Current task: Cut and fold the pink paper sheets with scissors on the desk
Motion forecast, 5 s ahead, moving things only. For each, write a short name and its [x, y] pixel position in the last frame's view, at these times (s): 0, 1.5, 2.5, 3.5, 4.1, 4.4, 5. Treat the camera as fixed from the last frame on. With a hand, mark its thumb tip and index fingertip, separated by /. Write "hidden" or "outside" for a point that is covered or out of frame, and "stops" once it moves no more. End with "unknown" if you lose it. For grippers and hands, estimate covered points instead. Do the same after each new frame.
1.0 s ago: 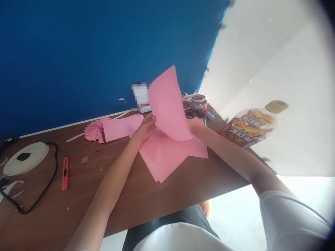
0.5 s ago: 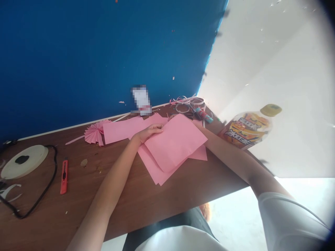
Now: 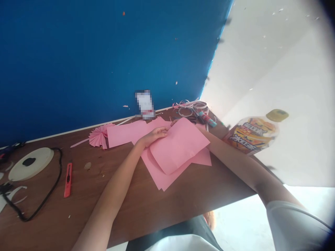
pink paper sheet: [179, 144] [168, 139] stops
left hand: [169, 135]/[172, 133] [158, 128]/[160, 128] stops
right hand: [176, 125]/[172, 124] [184, 122]/[185, 114] [186, 122]/[184, 115] stops

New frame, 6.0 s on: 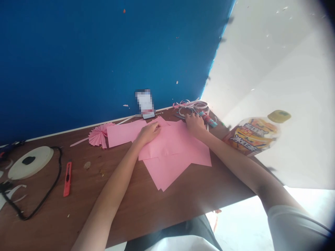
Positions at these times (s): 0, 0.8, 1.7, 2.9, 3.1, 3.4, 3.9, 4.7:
pink paper sheet: [163, 142] [158, 148] [156, 150] [158, 147] [158, 144] [155, 138] [156, 119] [156, 114]
black-handled scissors: [183, 116] [182, 115] [168, 126] [168, 131] [169, 128] [168, 122] [176, 111] [178, 110]
left hand: [160, 129]/[160, 129] [161, 134]/[157, 133] [160, 133]/[159, 134] [147, 120]/[148, 119] [146, 120]/[148, 119] [131, 113]/[140, 117] [130, 113]/[142, 112] [154, 123]/[153, 116]
right hand: [191, 121]/[188, 118] [191, 121]/[185, 116] [167, 134]/[166, 127] [175, 138]/[171, 137] [175, 135]/[171, 134] [172, 128]/[169, 127] [174, 119]/[174, 116] [175, 118]/[175, 114]

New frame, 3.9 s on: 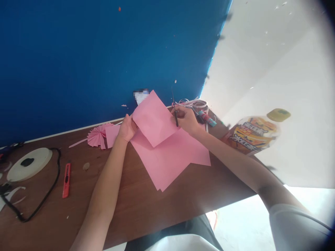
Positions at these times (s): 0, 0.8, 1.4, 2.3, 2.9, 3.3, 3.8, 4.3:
pink paper sheet: [155, 119] [154, 114] [158, 116] [149, 112] [147, 111] [146, 111] [140, 109] [140, 109]
black-handled scissors: [175, 110] [176, 110] [177, 117] [174, 117] [185, 111] [177, 116] [171, 123] [171, 124]
left hand: [128, 113]/[140, 112] [152, 123]/[151, 116] [156, 126]/[157, 122] [150, 123]/[149, 118] [149, 122]/[148, 119] [148, 122]/[147, 119] [142, 121]/[141, 119] [143, 120]/[141, 118]
right hand: [172, 119]/[173, 115] [174, 117]/[174, 113] [176, 121]/[176, 116] [170, 123]/[171, 119] [181, 114]/[182, 111] [175, 121]/[173, 116] [171, 129]/[169, 125] [171, 130]/[169, 126]

